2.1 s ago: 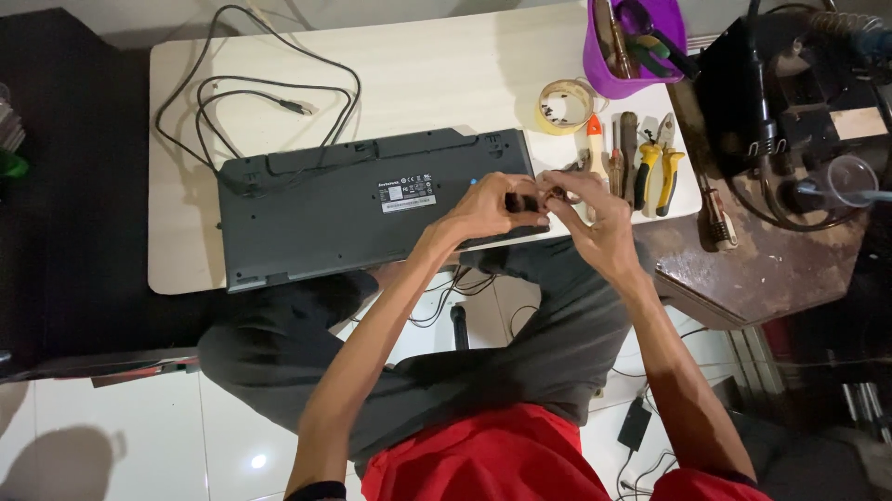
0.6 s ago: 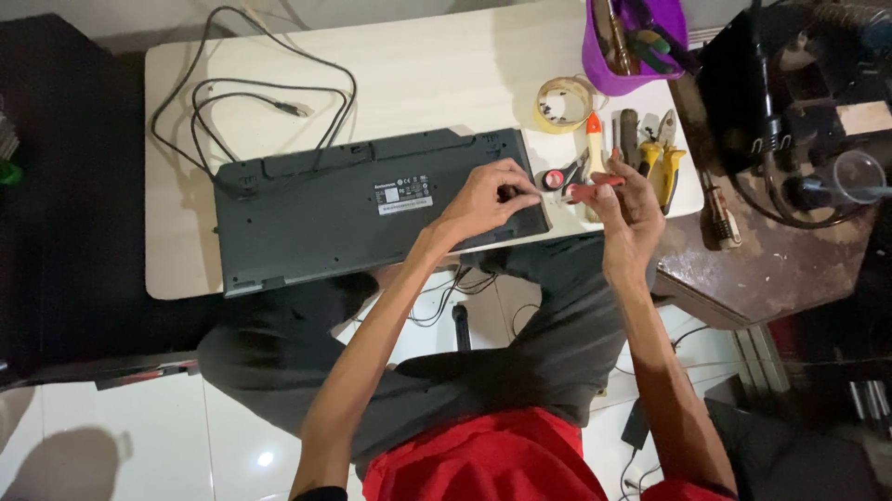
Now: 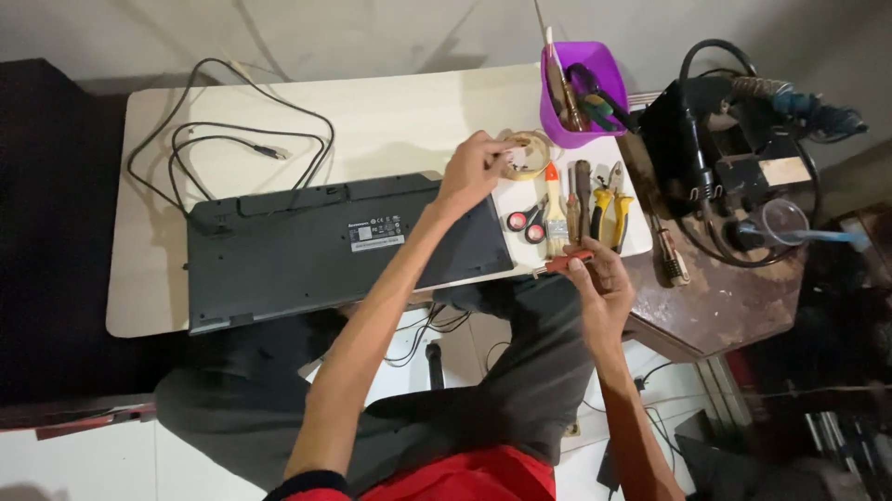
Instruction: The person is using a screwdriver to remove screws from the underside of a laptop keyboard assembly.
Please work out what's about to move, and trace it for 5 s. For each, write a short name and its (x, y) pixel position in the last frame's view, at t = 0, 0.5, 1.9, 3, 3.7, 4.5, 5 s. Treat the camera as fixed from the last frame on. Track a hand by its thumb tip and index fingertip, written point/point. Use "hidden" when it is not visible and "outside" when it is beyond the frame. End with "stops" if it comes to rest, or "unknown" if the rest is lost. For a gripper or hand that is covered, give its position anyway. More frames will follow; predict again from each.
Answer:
small red screwdriver: (563, 262) (506, 260) (416, 265) (410, 269) (411, 264) (419, 260) hidden
left hand: (507, 155)/(515, 146) (353, 259)/(362, 247) (394, 285)/(394, 256) (421, 278)/(418, 269) (425, 279)/(427, 266) stops
right hand: (570, 260)/(583, 236) (524, 256)/(527, 238) (410, 272)/(408, 255) (416, 272)/(408, 261) (412, 266)/(403, 249) (419, 262)/(409, 247) (404, 275)/(397, 259)

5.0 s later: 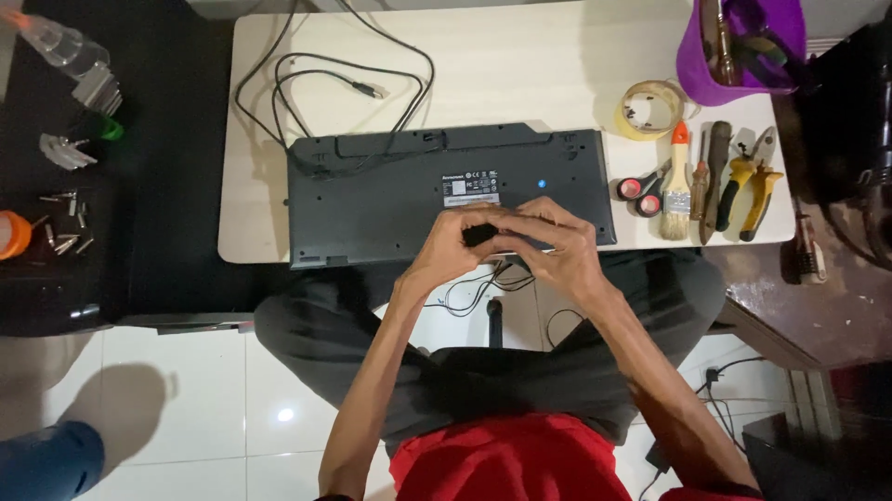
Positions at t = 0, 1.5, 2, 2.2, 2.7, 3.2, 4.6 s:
left hand: (517, 237)/(521, 225) (510, 239)/(517, 231) (511, 228)/(501, 231) (519, 235)/(524, 220) (504, 234)/(501, 228) (519, 239)/(510, 227) (519, 233)/(521, 218)
right hand: (498, 234)/(495, 216) (502, 232)/(492, 211) (497, 234)/(497, 212) (511, 220)/(508, 202) (504, 225)/(493, 208) (494, 236)/(489, 203) (512, 222)/(504, 198)

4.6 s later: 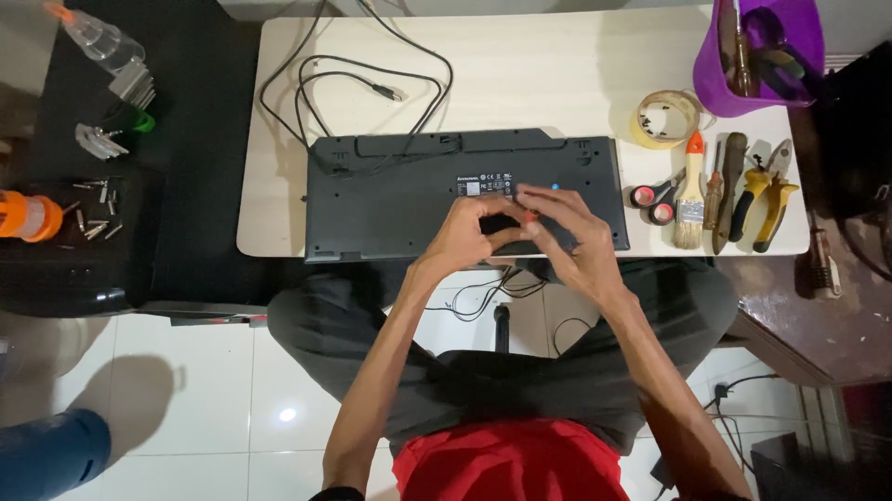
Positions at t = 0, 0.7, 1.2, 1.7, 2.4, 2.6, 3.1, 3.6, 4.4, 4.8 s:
left hand: (533, 235)/(535, 220) (510, 246)/(515, 235) stops
right hand: (527, 223)/(519, 199) (538, 221)/(529, 188) (531, 224)/(522, 190) (533, 222)/(524, 191) (531, 225)/(528, 198) (534, 223)/(530, 190) (537, 220)/(534, 188) (536, 223)/(531, 192) (532, 224)/(524, 201) (527, 225)/(521, 202)

